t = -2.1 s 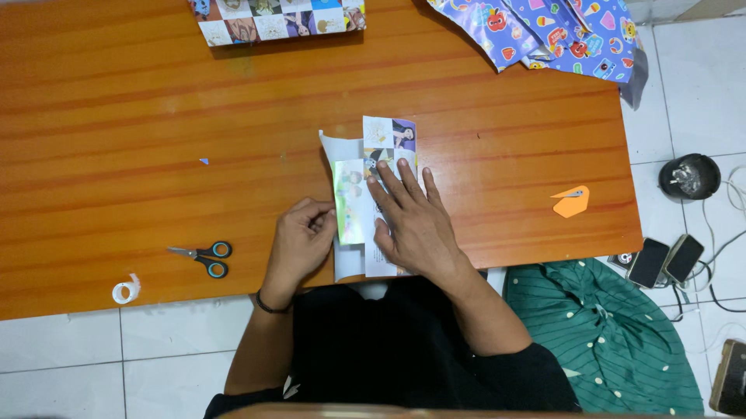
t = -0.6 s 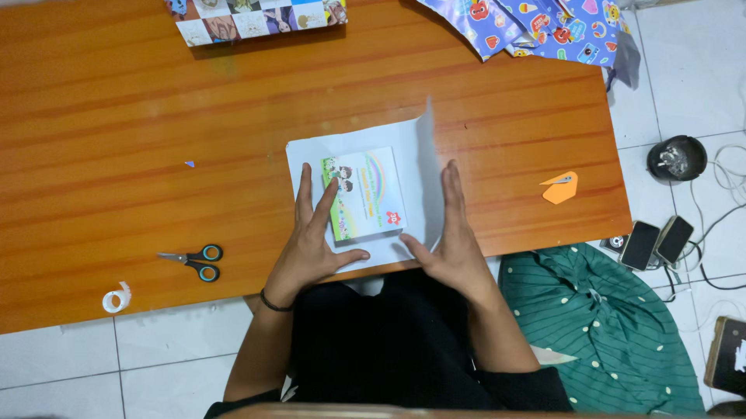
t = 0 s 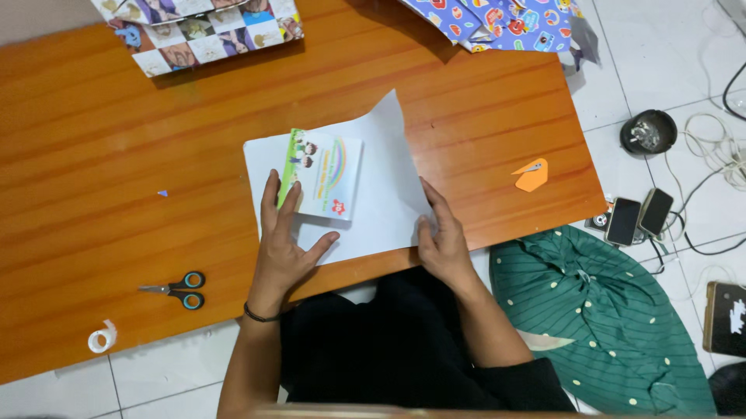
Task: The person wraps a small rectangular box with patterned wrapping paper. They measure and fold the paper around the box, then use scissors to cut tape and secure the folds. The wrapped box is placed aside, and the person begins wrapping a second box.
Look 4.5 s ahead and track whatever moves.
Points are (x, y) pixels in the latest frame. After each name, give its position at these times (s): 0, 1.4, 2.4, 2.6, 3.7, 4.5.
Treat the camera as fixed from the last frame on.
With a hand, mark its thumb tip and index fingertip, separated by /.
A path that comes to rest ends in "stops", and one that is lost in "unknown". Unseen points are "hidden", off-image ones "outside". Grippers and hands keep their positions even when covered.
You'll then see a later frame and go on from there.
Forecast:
small white and green box: (323, 176) (115, 209) (155, 189) stops
checkered cartoon wrapping sheet: (344, 190) (314, 194) stops
crumpled purple wrapping paper scrap: (501, 23) (427, 60) hidden hidden (557, 120) (557, 120)
left hand: (339, 237)/(298, 184) (217, 222)/(121, 211) (336, 250)/(299, 205) (334, 235)/(292, 196) (310, 228)/(277, 199) outside
right hand: (421, 217)/(423, 178) (464, 70)/(463, 68) unknown

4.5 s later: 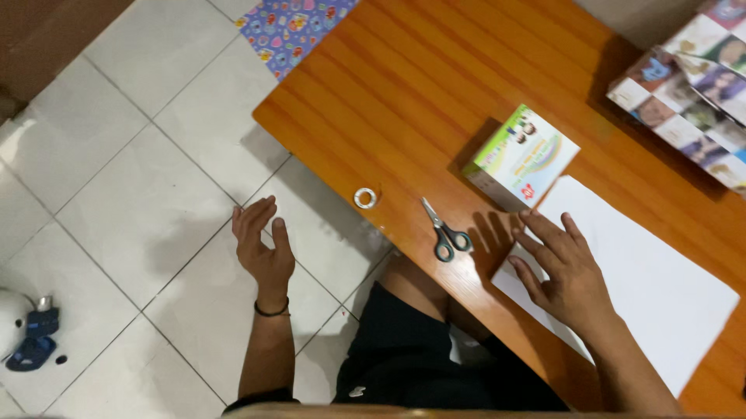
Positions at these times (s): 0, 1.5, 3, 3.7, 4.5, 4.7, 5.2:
small white and green box: (522, 158) (522, 158) (522, 158) (522, 158) (526, 175) (626, 228) outside
purple patterned wrapping sheet: (291, 29) (235, 55) (661, 258) outside outside outside (710, 357)
left hand: (279, 216)/(278, 207) (186, 64)/(186, 62) (487, 226)/(511, 229) (505, 307)/(529, 313) (501, 200)/(488, 132) (552, 259)/(576, 195) (649, 395)/(742, 369)
right hand: (515, 261)/(517, 230) (337, 134)/(333, 101) (699, 371)/(681, 348) outside outside outside outside

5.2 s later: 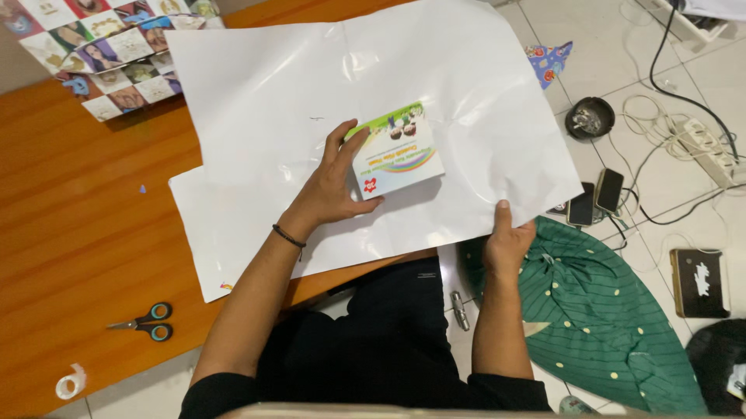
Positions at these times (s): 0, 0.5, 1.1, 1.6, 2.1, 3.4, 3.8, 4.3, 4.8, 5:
small white and green box: (394, 151) (431, 122) (438, 117) (175, 111) (46, 209) stops
purple patterned wrapping sheet: (367, 140) (359, 145) (362, 141) (368, 139) (362, 134) (345, 141) (360, 146) (348, 153) (290, 141) (297, 140)
orange paper cutter: (468, 185) (468, 185) (468, 185) (468, 185) (468, 185) hidden (465, 232) (462, 216) stops
left hand: (379, 203)/(369, 130) (412, 174)/(406, 106) (417, 169)/(399, 100) (224, 173)/(129, 155) (100, 225)/outside (253, 257)/(256, 225) (292, 248)/(303, 217) (345, 250)/(350, 232) (343, 274)/(339, 266) (294, 269)/(260, 253)
right hand: (503, 202)/(508, 189) (486, 199)/(483, 194) (487, 199)/(486, 193) (487, 197)/(487, 186) (487, 183)/(495, 166) (460, 207)/(464, 201) (474, 220)/(468, 201) (476, 154)/(489, 143) (330, 252)/(309, 234) (333, 251)/(308, 228)

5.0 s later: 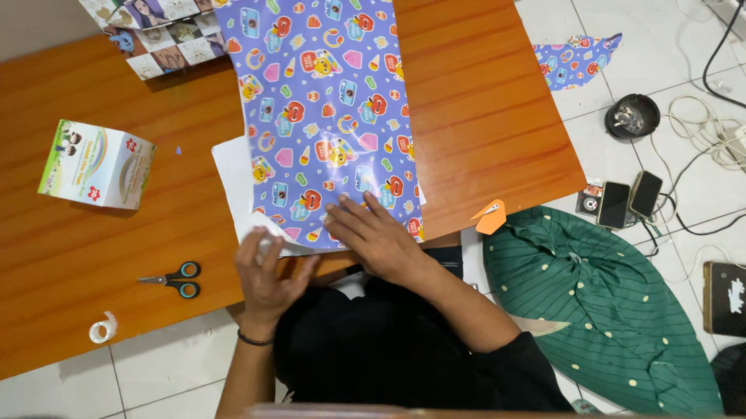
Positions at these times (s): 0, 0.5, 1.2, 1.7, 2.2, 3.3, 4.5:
purple patterned wrapping sheet: (329, 128) (325, 138) (346, 158) (346, 158) (336, 170) (330, 175) (321, 182)
orange paper cutter: (491, 216) (491, 216) (495, 212) (456, 265) (440, 276) (425, 278) (421, 275)
left hand: (313, 257)/(282, 239) (297, 265)/(274, 234) (403, 261)/(406, 237) (414, 291)/(411, 277) (404, 254)/(408, 253) (406, 267)/(408, 264) (401, 275)/(402, 271)
right hand: (353, 242)/(330, 218) (375, 250)/(352, 223) (509, 230)/(496, 195) (460, 269)/(456, 269) (449, 271)/(449, 266) (430, 270)/(436, 286) (427, 268)/(434, 285)

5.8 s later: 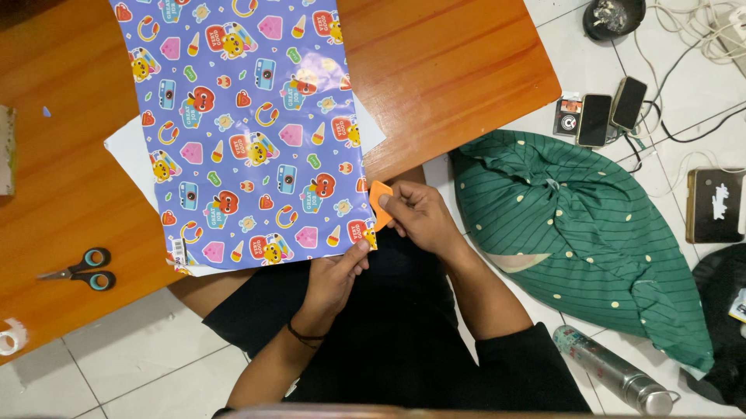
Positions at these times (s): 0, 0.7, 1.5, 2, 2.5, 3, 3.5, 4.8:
purple patterned wrapping sheet: (251, 128) (269, 129) (280, 111) (294, 116) (296, 113) (295, 130) (277, 96) (267, 105)
purple wrapping half-sheet with small tear: hidden hidden hidden hidden hidden hidden (377, 130) (393, 98)
orange paper cutter: (380, 205) (378, 171) (389, 110) (406, 55) (413, 2) outside outside outside
left hand: (362, 242)/(362, 239) (362, 263)/(363, 263) (363, 267)/(364, 265) (362, 272)/(364, 273) (362, 271)/(366, 273) (349, 281)/(351, 283) (311, 238)/(329, 247) (302, 223)/(260, 189)
right hand: (383, 199)/(394, 215) (379, 165)/(389, 183) (390, 105)/(395, 124) (407, 48)/(412, 69) outside/(413, 11) outside outside (407, 143)/(415, 140)

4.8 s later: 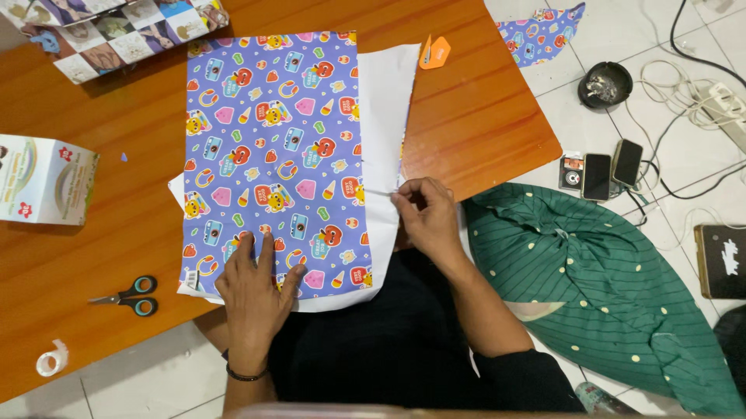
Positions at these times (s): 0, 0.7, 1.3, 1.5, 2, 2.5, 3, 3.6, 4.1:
small white and green box: (42, 180) (42, 180) (42, 180) (42, 180) (42, 180) (42, 180) (42, 180) (42, 180) (3, 158)
checkered cartoon wrapping sheet: (177, 189) (177, 189) (272, 197) (285, 253) (469, 66) (383, 52) (373, 16) stops
purple patterned wrapping sheet: (276, 165) (276, 174) (148, 177) (123, 169) (204, 167) (246, 165) (247, 170) (247, 164) (241, 171)
purple wrapping half-sheet with small tear: (385, 157) (390, 49) (375, 54) (375, 54) (375, 54) (375, 54) (372, 38) stops
left hand: (302, 268)/(266, 237) (280, 289)/(260, 248) (121, 332)/(104, 314) (108, 343)/(64, 317) (241, 284)/(240, 241) (294, 282)/(276, 242) (299, 285)/(283, 245) (283, 293)/(264, 256) (70, 198)/outside
right hand: (397, 195)/(404, 192) (442, 2)/outside (322, 265)/(306, 230) (333, 275)/(322, 267) (528, 43)/(542, 40) (396, 53)/(410, 7) (336, 95)/(341, 43) (264, 148)/(254, 125) (265, 174)/(249, 139)

